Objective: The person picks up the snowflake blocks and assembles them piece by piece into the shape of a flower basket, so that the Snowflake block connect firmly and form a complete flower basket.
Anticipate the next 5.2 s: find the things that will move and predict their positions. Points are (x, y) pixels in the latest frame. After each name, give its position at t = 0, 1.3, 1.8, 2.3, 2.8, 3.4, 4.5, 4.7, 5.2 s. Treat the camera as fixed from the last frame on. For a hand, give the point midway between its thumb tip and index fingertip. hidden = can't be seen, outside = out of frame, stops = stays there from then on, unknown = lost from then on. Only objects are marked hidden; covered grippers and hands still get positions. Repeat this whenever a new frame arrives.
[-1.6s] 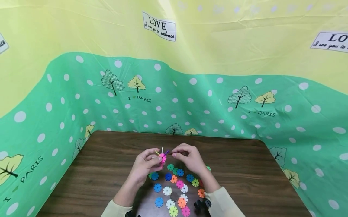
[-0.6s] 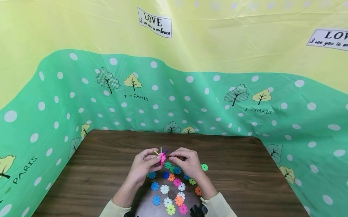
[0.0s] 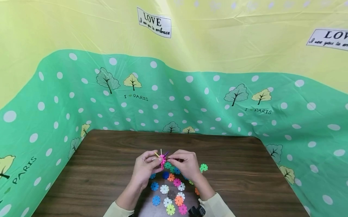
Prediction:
pink-centered snowflake block assembly: (163, 159) (148, 149) (150, 149) (155, 153) (159, 155) stops
brown snowflake block: (169, 159) (151, 144) (153, 145) (158, 148) (163, 150) stops
dark red-brown snowflake block: hidden (161, 165) (161, 162) (163, 152) (166, 153) (166, 155) stops
left hand: (165, 156) (149, 147) (152, 147) (157, 151) (161, 153) stops
right hand: (174, 160) (163, 160) (163, 161) (169, 152) (174, 155) (173, 156) (173, 160) (172, 164) (170, 167)

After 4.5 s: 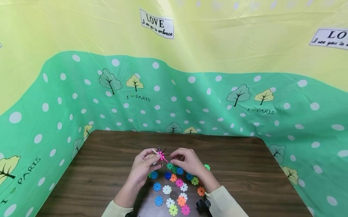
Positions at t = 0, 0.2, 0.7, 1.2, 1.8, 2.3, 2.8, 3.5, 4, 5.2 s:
dark red-brown snowflake block: (167, 155) (167, 155) (167, 156) (167, 160) (166, 163) hidden hidden hidden hidden hidden
green snowflake block: (170, 166) (170, 166) (170, 166) (172, 161) (174, 154) (171, 156) (170, 159) (173, 154) (171, 156) (170, 156)
right hand: (175, 161) (174, 164) (173, 167) (175, 161) (181, 153) (178, 156) (176, 159) (178, 155) stops

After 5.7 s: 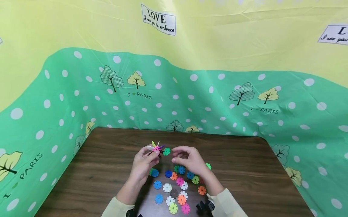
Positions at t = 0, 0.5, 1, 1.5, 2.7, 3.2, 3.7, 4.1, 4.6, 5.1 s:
pink-centered snowflake block assembly: (157, 148) (156, 151) (158, 153) (159, 155) (160, 156) (162, 158) (162, 152) (161, 151) stops
green snowflake block: (166, 151) (163, 158) (164, 160) (164, 163) (167, 165) (169, 167) (167, 161) (161, 161) (158, 159) (156, 159)
blue snowflake block: (182, 170) (182, 170) (181, 168) (176, 154) (172, 157) (172, 160) (172, 157) (168, 158) (165, 157) (164, 158)
left hand: (162, 150) (161, 151) (162, 152) (166, 155) (168, 155) (170, 158) (167, 153) (164, 151) stops
right hand: (178, 157) (185, 168) (185, 170) (183, 154) (177, 157) (177, 159) (177, 155) (176, 156) (180, 165) (181, 168)

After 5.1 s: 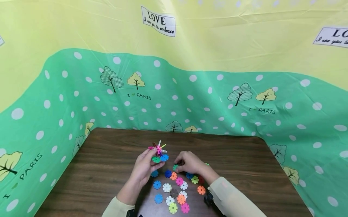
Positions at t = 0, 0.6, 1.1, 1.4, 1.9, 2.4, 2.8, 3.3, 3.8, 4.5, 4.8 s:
pink-centered snowflake block assembly: (159, 149) (159, 151) (161, 153) (161, 154) (159, 155) (160, 157) (162, 156) (163, 153) (154, 147) (150, 144) (151, 146)
green snowflake block: (156, 159) (156, 160) (158, 163) (159, 164) (159, 167) (160, 170) (161, 166) (159, 161) (146, 154) (141, 151) (143, 152)
blue snowflake block: (164, 158) (164, 157) (166, 160) (167, 162) (167, 164) (168, 166) (169, 162) (167, 159) (155, 158) (151, 155) (152, 156)
green snowflake block: (176, 167) (176, 153) (173, 153) (172, 155) (172, 155) (171, 158) (172, 156) (171, 155) (162, 154) stops
left hand: (162, 149) (162, 151) (164, 153) (164, 154) (166, 156) (168, 160) (167, 155) (163, 150) (156, 147) (152, 144) (153, 145)
right hand: (180, 168) (181, 156) (180, 153) (178, 155) (178, 156) (176, 158) (177, 155) (176, 154) (171, 157) (159, 173) (162, 171)

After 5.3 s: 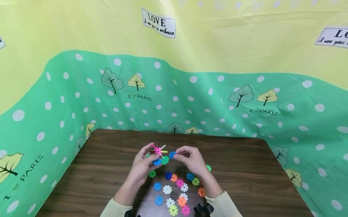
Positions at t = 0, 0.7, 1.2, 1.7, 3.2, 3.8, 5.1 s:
pink-centered snowflake block assembly: (158, 151) (162, 155) (163, 156) (162, 154) (158, 152) (160, 153) (164, 156)
green snowflake block: (148, 156) (152, 159) (153, 161) (153, 160) (148, 157) (149, 157) (154, 159)
blue snowflake block: (157, 162) (160, 166) (162, 168) (161, 167) (156, 164) (157, 165) hidden
green snowflake block: (165, 160) (169, 164) (170, 165) (168, 165) (163, 162) (164, 163) (167, 169)
blue snowflake block: (172, 156) (174, 157) (174, 157) (172, 157) (168, 156) (169, 157) (173, 163)
light green snowflake block: (208, 168) (208, 168) (208, 168) (208, 168) (207, 168) (200, 159) (175, 155)
left hand: (161, 149) (165, 152) (167, 152) (165, 153) (163, 151) (164, 153) (171, 157)
right hand: (179, 157) (180, 157) (180, 157) (178, 156) (211, 168) (205, 161) (181, 155)

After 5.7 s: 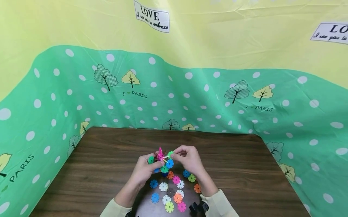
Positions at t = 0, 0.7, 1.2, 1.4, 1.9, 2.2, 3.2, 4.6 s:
green snowflake block: (151, 160) (151, 144) (148, 144) (148, 144) (148, 143) (148, 144) (151, 146) (153, 145)
green snowflake block: (164, 169) hidden hidden hidden hidden hidden (148, 161) (150, 159)
blue snowflake block: (170, 163) (162, 160) (156, 161) (155, 162) (155, 161) (155, 162) (156, 163) (159, 165)
light green snowflake block: (171, 155) (166, 155) (162, 158) (162, 159) (162, 158) (163, 159) (164, 161) (166, 162)
light green snowflake block: (198, 169) (198, 169) (198, 169) (198, 169) (198, 169) (198, 169) (171, 153) (170, 156)
left hand: (169, 161) (162, 151) (160, 150) (159, 150) (159, 150) (160, 150) (162, 152) (163, 153)
right hand: (177, 156) (172, 154) (177, 157) (187, 157) (202, 168) (203, 170) (178, 153) (174, 155)

